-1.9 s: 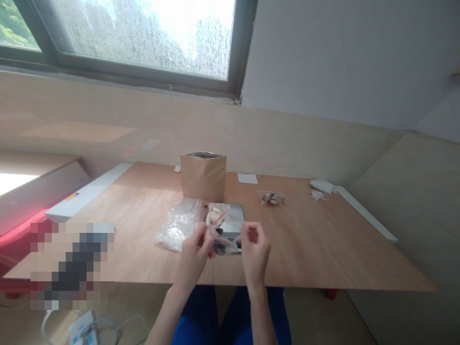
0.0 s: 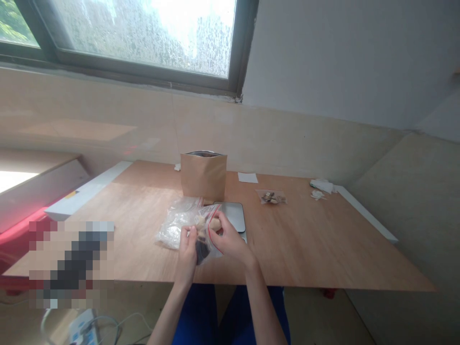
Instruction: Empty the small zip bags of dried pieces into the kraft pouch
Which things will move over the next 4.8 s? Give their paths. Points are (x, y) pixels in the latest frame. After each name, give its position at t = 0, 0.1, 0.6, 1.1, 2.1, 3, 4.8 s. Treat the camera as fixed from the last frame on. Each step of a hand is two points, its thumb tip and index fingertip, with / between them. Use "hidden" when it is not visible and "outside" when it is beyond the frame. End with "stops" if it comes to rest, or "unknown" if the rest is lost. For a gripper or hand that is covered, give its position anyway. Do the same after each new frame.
small clear zip bag with red seal: (205, 236) (205, 236) (204, 238) (198, 234) (188, 228) stops
pale dried slices: (214, 224) (215, 224) (217, 220) (221, 172) (206, 151) (206, 155) hidden
dark dried pieces: (202, 250) (202, 250) (199, 249) (194, 243) (185, 235) (185, 235) (188, 231)
right hand: (207, 230)/(205, 219) (205, 229)/(204, 218) (204, 228)/(206, 218) (214, 169)/(222, 166) (201, 156)/(202, 149) (200, 155)/(200, 156) (187, 240)/(191, 229)

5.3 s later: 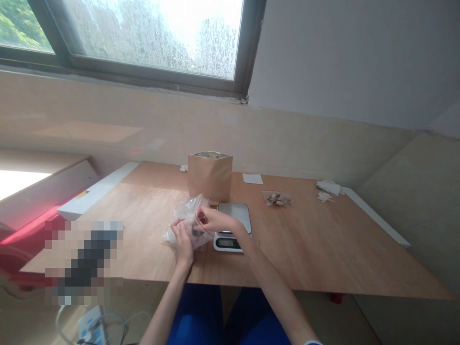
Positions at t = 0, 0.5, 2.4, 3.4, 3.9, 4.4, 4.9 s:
small clear zip bag with red seal: (197, 228) (197, 230) (207, 222) (196, 223) stops
dark dried pieces: (199, 225) (208, 160) hidden hidden hidden hidden hidden
small zip bag of brown dried pieces: (277, 199) (277, 199) (277, 199) (277, 204) (253, 244) (233, 227) (231, 230)
right hand: (195, 230)/(198, 222) (208, 159)/(209, 152) (220, 199)/(218, 207) (278, 208)/(273, 201) (267, 225)/(258, 224) (230, 235)/(231, 234) (233, 233)/(234, 246)

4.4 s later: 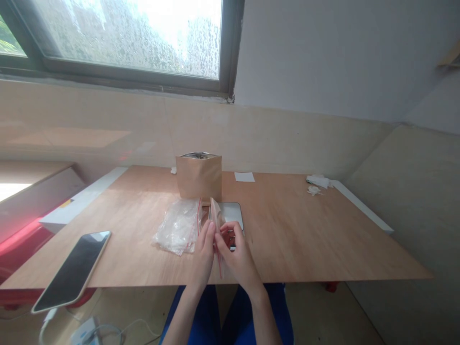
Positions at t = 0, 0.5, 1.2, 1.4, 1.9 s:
small zip bag of brown dried pieces: (217, 225) (216, 228) (216, 232) (216, 232) (231, 231)
left hand: (215, 223)/(216, 233) (225, 228)/(220, 242) (217, 228)/(216, 240) (221, 231)/(216, 244) (210, 229)/(205, 244)
right hand: (218, 234)/(220, 233) (221, 231)/(223, 245) (219, 234)/(216, 247) (221, 234)/(219, 249) (257, 220)/(252, 226)

